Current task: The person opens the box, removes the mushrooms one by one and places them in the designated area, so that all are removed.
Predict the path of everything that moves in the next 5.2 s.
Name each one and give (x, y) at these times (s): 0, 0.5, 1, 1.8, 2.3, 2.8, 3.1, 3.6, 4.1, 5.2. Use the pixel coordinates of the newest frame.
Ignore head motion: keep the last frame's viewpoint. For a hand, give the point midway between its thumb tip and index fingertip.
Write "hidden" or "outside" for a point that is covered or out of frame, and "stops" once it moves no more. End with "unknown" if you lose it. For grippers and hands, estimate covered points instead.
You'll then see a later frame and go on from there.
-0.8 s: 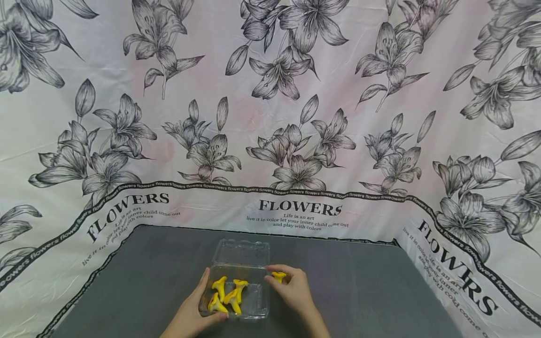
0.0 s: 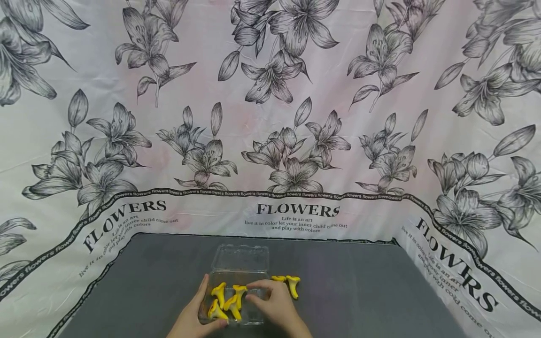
right hand: (251, 290) (251, 292) (250, 299) (248, 296) (246, 283) (242, 286) (243, 288) (244, 288) (245, 288) (249, 278)

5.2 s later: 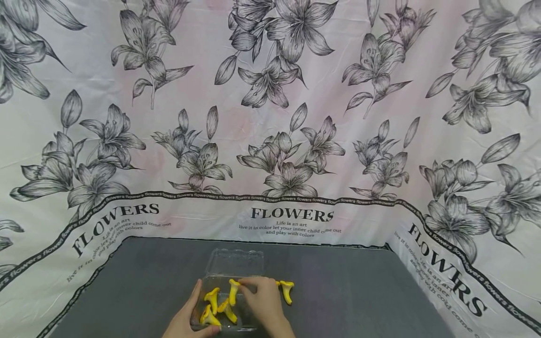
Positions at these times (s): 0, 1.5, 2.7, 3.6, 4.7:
yellow chanterelle mushroom: (233, 290) (300, 275) (300, 289) stops
right hand: (242, 282) (308, 269) (307, 282) (310, 279) (306, 263)

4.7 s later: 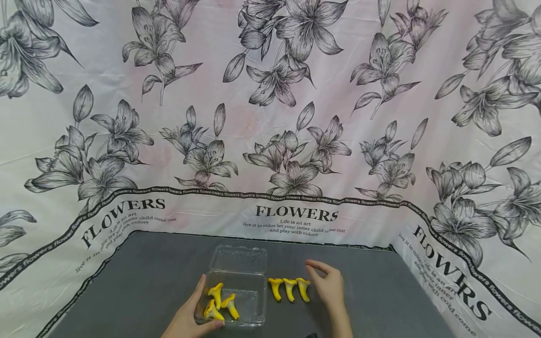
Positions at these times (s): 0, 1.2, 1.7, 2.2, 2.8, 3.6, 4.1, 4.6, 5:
yellow chanterelle mushroom: (230, 305) (230, 305) (230, 305) (230, 305) (230, 308) (230, 307) (236, 296) (255, 281) (271, 271)
right hand: (310, 262) (247, 278) (231, 290) (231, 295) (233, 300) (233, 298) (240, 286) (261, 271) (279, 262)

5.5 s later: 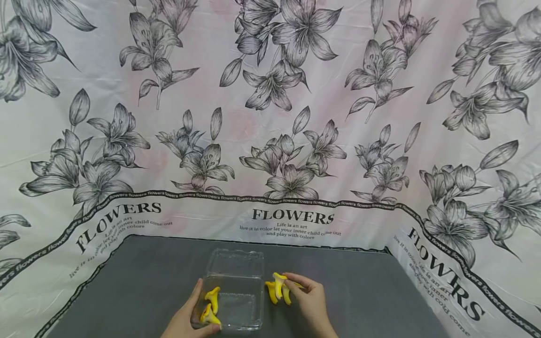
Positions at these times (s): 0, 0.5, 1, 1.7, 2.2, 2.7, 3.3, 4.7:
yellow chanterelle mushroom: (279, 284) (278, 307) (276, 315) (274, 318) (273, 316) stops
right hand: (288, 274) (286, 296) (282, 304) (281, 309) (282, 308) (281, 308) (281, 304) (251, 274)

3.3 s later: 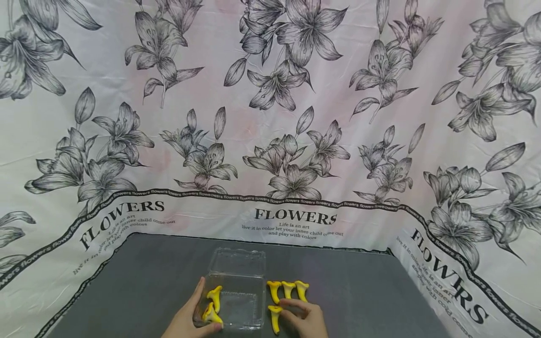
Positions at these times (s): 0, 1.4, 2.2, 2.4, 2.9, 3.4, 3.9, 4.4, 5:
yellow chanterelle mushroom: (211, 315) (211, 315) (211, 315) (211, 315) (211, 315) (211, 315) (211, 316) (212, 315) (221, 305)
right hand: (283, 304) (253, 274) (222, 287) (219, 294) (219, 303) (216, 307) (212, 306) (214, 305) (228, 291)

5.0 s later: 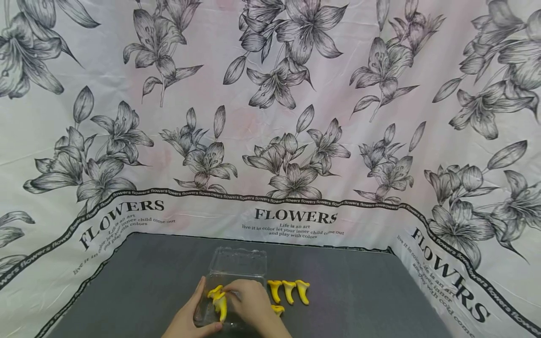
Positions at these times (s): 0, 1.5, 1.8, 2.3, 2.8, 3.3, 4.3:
yellow chanterelle mushroom: (221, 304) (288, 292) (295, 298) (292, 306) (290, 311) stops
right hand: (228, 291) (296, 282) (306, 288) (303, 296) (299, 302) stops

